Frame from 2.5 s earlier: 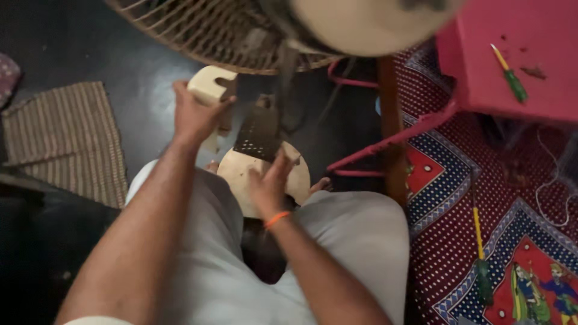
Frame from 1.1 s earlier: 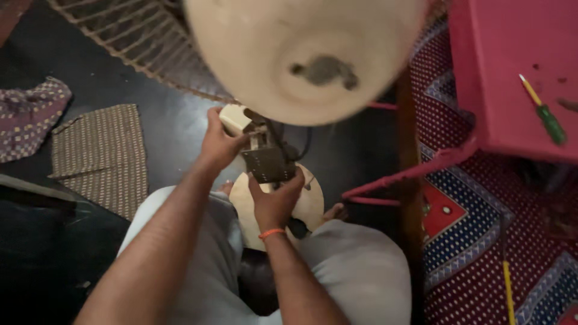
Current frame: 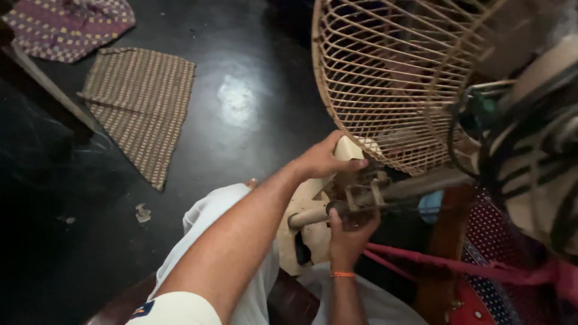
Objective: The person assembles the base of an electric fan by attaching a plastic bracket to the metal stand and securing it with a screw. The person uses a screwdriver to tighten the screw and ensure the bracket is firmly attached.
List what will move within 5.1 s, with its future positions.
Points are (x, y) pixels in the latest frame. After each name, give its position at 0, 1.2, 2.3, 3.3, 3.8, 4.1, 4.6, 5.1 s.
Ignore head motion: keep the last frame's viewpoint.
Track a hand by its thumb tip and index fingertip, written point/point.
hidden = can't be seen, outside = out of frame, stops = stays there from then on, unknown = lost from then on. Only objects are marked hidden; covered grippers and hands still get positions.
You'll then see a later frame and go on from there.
cream pedestal fan: (452, 149) (468, 148) (460, 148) (456, 152) (451, 154) (456, 156) (459, 157) (461, 154)
cream plastic bracket cover: (346, 153) (347, 155) (343, 149) (354, 162) (361, 167) (366, 168) (366, 171) (358, 182)
left hand: (362, 165)/(351, 137) (365, 171)/(355, 127) (345, 175)/(350, 123) (348, 187)/(360, 141) (349, 196)/(367, 151) (354, 194)/(371, 149) (355, 194)/(370, 149) (370, 175)/(373, 157)
right hand: (333, 212)/(371, 201) (328, 210)/(371, 200) stops

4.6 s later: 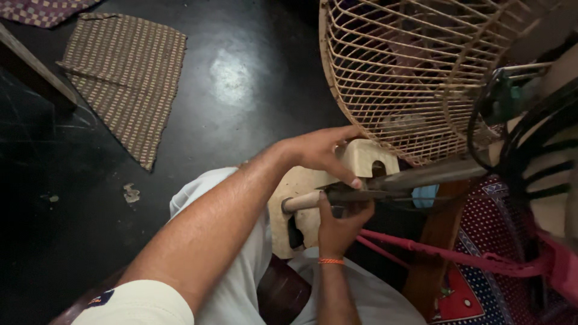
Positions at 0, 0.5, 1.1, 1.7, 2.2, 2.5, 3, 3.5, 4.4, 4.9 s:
cream pedestal fan: (465, 149) (468, 147) (472, 146) (474, 144) (468, 143) (464, 145) (466, 145) (465, 139) (445, 151) (434, 152)
cream plastic bracket cover: (368, 160) (358, 171) (356, 171) (359, 177) (355, 176) (354, 172) (353, 175) (353, 177) (346, 166) (346, 165)
left hand: (355, 184)/(373, 136) (372, 164)/(374, 145) (370, 147)/(371, 145) (372, 157)/(370, 155) (366, 153)/(371, 157) (365, 150)/(365, 155) (365, 155)/(371, 158) (367, 164)/(370, 157) (352, 143)/(359, 148) (350, 144)/(357, 157)
right hand: (322, 196)/(366, 189) (320, 198)/(363, 188) (324, 200)/(364, 189) (325, 204)/(366, 192) (321, 201)/(373, 190) (318, 196)/(369, 189) (329, 198)/(374, 188) (329, 197)/(370, 187) (325, 191)/(381, 188) (331, 193)/(395, 190)

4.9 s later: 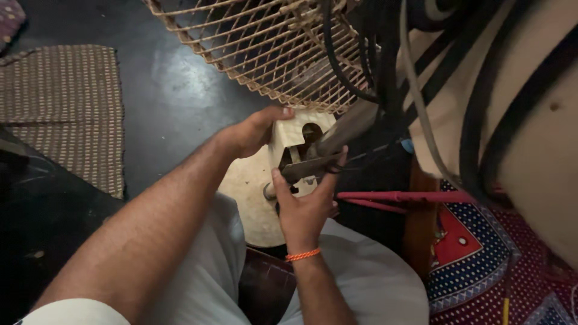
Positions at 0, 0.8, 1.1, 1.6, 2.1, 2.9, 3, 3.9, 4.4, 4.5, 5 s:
cream pedestal fan: (379, 90) (380, 82) (383, 79) (388, 75) (401, 66) (397, 60) (398, 63) (388, 66) (371, 62) (373, 64) (365, 63)
cream plastic bracket cover: (296, 135) (303, 140) (304, 140) (303, 145) (304, 149) (303, 144) (303, 144) (307, 140) (304, 147) (308, 148) (312, 148)
left hand: (289, 111)/(308, 122) (301, 127)/(315, 114) (301, 126)/(320, 118) (301, 130)/(316, 117) (303, 135)/(319, 123) (304, 130)/(319, 114) (304, 129)/(318, 114) (301, 131)/(302, 112) (319, 190)/(297, 124) (325, 190)/(303, 124) (317, 184)/(306, 124)
right hand: (273, 172)/(344, 147) (283, 173)/(334, 148) (281, 175)/(325, 152) (300, 171)/(339, 149) (299, 174)/(344, 148) (296, 170)/(334, 139) (298, 172)/(339, 142) (291, 169)/(342, 145) (302, 196)/(347, 147) (323, 182)/(347, 140) (322, 180)/(322, 165)

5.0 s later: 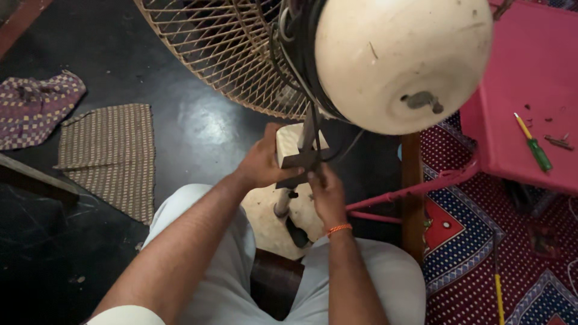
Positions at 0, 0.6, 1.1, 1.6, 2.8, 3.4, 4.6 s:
cream pedestal fan: (325, 77) (325, 81) (326, 77) (312, 81) (324, 79) (325, 79) (310, 72)

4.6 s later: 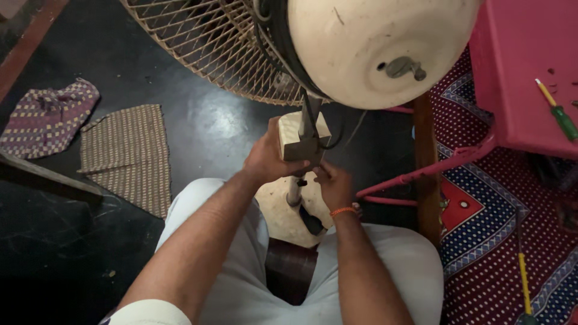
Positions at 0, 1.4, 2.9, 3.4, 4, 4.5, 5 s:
cream pedestal fan: (312, 63) (313, 67) (322, 65) (324, 61) (323, 64) stops
right hand: (315, 169)/(314, 160) (317, 164)/(318, 163) (316, 163)/(317, 152) stops

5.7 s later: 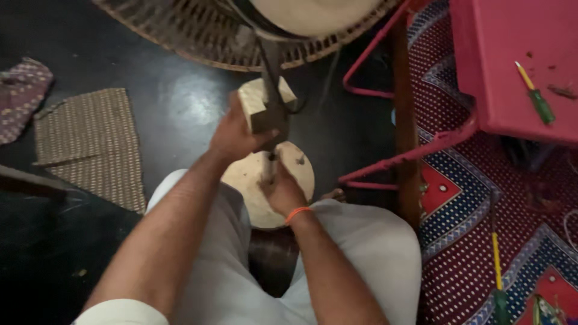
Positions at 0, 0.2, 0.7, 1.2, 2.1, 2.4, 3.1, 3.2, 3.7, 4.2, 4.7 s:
cream pedestal fan: (269, 54) (261, 53) (239, 53) (195, 45) (164, 31) (150, 31) (213, 182) (210, 190) (207, 202) (192, 201) (203, 197)
cream plastic bracket cover: (258, 100) (253, 96) (242, 87) (200, 77) (168, 70) (162, 73) (142, 193) (132, 203) (128, 218) (124, 236) (118, 256)
left hand: (275, 135)/(257, 90) (271, 131)/(237, 88) (267, 122)/(232, 84) (233, 107)/(190, 80) (204, 94)/(152, 73) (201, 97)/(140, 80) (273, 173)/(251, 182) (276, 177)/(256, 187) (276, 184)/(268, 196) (271, 190)/(271, 202) (280, 178)/(279, 189)
right hand: (259, 182)/(284, 144) (257, 199)/(271, 156) (263, 226)/(255, 207) (271, 223)/(261, 206) (361, 205)/(362, 171) (381, 177)/(380, 149) (339, 98)/(340, 87) (338, 92)/(340, 81) (343, 50)/(351, 27) (360, 54)/(376, 25) (365, 43)/(366, 45)

